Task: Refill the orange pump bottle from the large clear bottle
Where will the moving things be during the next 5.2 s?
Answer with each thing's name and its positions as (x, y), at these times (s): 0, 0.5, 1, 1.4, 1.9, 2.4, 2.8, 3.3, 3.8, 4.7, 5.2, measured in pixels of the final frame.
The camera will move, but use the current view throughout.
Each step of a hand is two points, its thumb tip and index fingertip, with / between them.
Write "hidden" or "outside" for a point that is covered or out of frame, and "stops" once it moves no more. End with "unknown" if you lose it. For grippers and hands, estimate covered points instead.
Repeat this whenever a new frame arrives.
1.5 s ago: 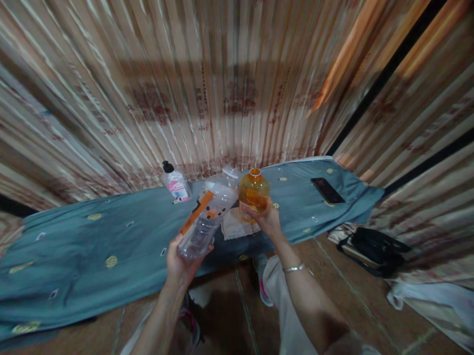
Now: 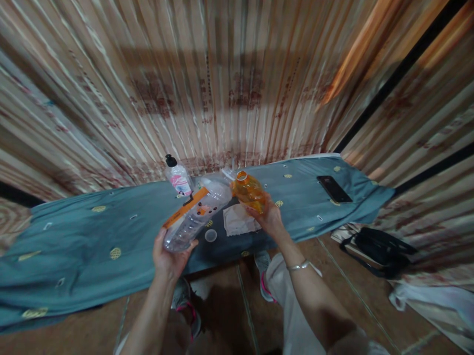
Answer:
large clear bottle with orange label: (196, 214) (195, 214) (191, 213) (190, 214) (190, 213) (194, 212) (202, 214) (209, 213) (209, 212) stops
left hand: (167, 226)/(175, 218) (162, 224)/(168, 220) (159, 226)/(163, 220) (157, 227)/(161, 222) (159, 229)/(160, 222) (171, 232)/(166, 214) (181, 231)/(185, 220) (190, 232)/(197, 219) (188, 236)/(192, 217) (188, 229)/(206, 219) (186, 228)/(202, 218)

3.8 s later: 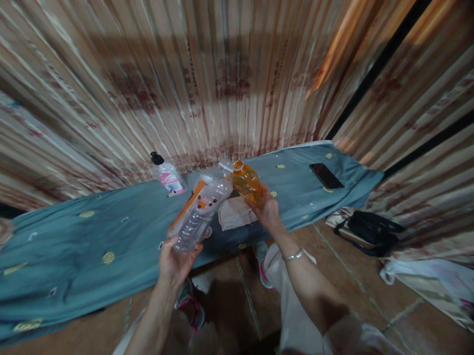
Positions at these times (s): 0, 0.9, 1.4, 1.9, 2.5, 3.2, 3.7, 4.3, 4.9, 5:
large clear bottle with orange label: (201, 209) (204, 207) (203, 206) (194, 208) (197, 204) (197, 207) (195, 206) (183, 208) stops
left hand: (180, 235)/(185, 215) (180, 228)/(199, 217) (178, 227)/(195, 216) (163, 228)/(175, 216) (179, 236)/(183, 216) (172, 230)/(181, 219) (169, 228)/(176, 219) (149, 226)/(156, 219) stops
right hand: (245, 197)/(256, 184) (242, 198)/(253, 182) (247, 196)/(257, 182) (244, 197)/(254, 184) (243, 197)/(255, 183) (240, 199)/(252, 183) (242, 198)/(253, 183) (238, 200)/(250, 185) (236, 203)/(251, 184) (237, 203)/(250, 185)

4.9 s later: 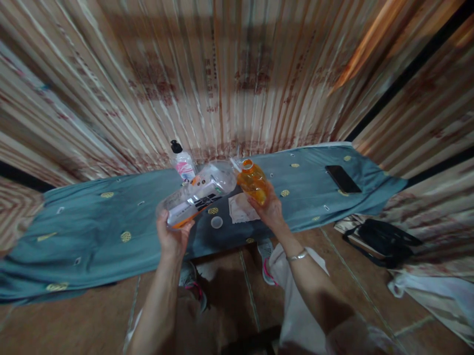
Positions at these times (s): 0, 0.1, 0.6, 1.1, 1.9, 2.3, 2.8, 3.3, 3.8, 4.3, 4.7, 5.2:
large clear bottle with orange label: (198, 195) (198, 195) (198, 194) (195, 194) (189, 198) (189, 195) (186, 195) (180, 198) (177, 199) (177, 199) (180, 197) (181, 196)
left hand: (167, 208)/(173, 203) (167, 209)/(173, 203) (167, 207)/(175, 200) (165, 207)/(171, 200) (157, 208)/(164, 202) (156, 206)/(161, 199) (153, 205)/(159, 201) (148, 207)/(153, 201) (140, 209)/(148, 202) (142, 209)/(148, 202) (146, 209)/(152, 202) (147, 207)/(150, 200)

